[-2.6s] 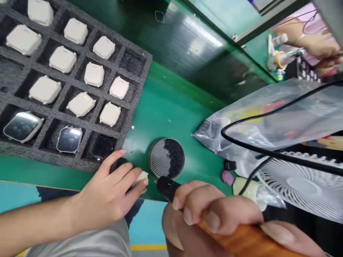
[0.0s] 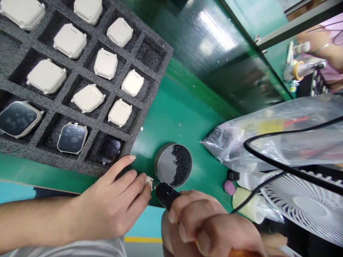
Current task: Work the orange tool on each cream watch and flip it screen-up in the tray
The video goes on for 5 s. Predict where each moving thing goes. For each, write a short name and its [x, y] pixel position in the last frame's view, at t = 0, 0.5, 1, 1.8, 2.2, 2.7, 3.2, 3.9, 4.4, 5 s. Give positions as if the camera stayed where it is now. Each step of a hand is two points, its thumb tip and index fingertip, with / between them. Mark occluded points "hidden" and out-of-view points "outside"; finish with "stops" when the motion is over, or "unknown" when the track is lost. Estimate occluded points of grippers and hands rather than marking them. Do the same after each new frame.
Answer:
orange electric screwdriver: [217, 246] outside outside outside outside [225, 247] outside outside outside outside
right hand: outside outside/[237, 247] unknown

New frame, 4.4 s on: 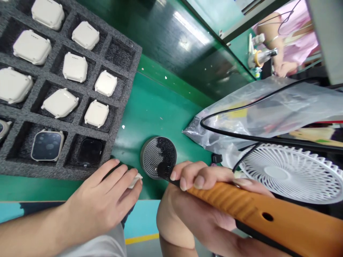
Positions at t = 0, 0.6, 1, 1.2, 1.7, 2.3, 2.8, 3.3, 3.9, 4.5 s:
orange electric screwdriver: [252, 211] [248, 213] [226, 227] [216, 222] [203, 218] [193, 210] [228, 217] [275, 227] [260, 207] [230, 231]

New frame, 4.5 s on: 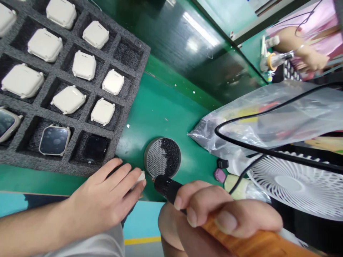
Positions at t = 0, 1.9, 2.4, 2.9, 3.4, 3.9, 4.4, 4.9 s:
orange electric screwdriver: [238, 239] hidden hidden outside [312, 239] [299, 237] outside [233, 233]
cream smartwatch: [139, 178] hidden outside outside hidden hidden hidden hidden
cream smartwatch: [23, 80] [23, 80] [19, 78] [125, 168] [137, 176] stops
left hand: [133, 191]/[144, 181] outside [27, 88]/[18, 68] [122, 193]/[137, 177] [135, 186]/[144, 176] [131, 190]/[143, 180] [126, 190]/[145, 179] [130, 191]/[144, 180]

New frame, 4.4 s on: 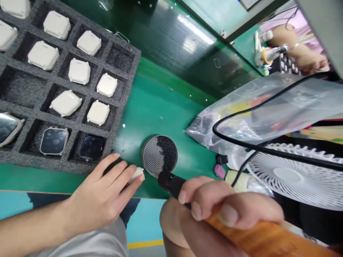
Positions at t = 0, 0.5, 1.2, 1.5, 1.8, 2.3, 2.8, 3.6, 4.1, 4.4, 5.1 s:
orange electric screwdriver: [247, 234] [214, 214] [190, 212] [195, 210] [256, 221] [250, 205] [246, 202] [206, 221] [200, 219] [198, 218] [224, 223]
left hand: [125, 187]/[142, 176] [128, 188]/[141, 176] [129, 188]/[140, 174] [130, 188]/[140, 174] [133, 190]/[142, 175] [129, 193]/[141, 178] [131, 191]/[141, 177] [135, 191]/[143, 177] [133, 190]/[143, 176] [132, 191]/[142, 177] [135, 190]/[141, 176]
right hand: [272, 252]/[237, 215] [225, 216]/[201, 206] [211, 216]/[183, 213] [207, 216]/[179, 206] unknown

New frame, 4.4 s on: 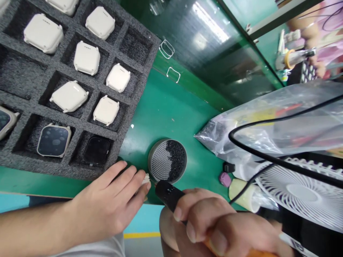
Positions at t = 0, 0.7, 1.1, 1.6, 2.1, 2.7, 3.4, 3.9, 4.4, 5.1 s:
orange electric screwdriver: [217, 246] outside outside outside outside [221, 249] outside [277, 249] outside [226, 251]
right hand: outside/[221, 250] outside unknown

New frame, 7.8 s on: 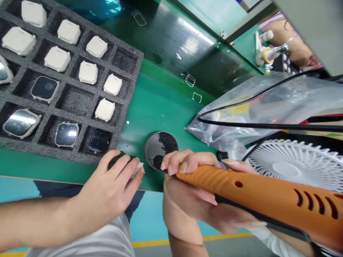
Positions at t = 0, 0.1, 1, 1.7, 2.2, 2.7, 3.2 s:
orange electric screwdriver: [252, 194] [248, 193] [198, 189] [199, 197] [194, 196] [204, 186] [229, 175]
right hand: [263, 227]/[234, 168] [261, 226]/[234, 166] [188, 224]/[184, 178] [231, 219]/[184, 198] [216, 215]/[181, 194] [227, 194]/[202, 169] [267, 211]/[222, 157]

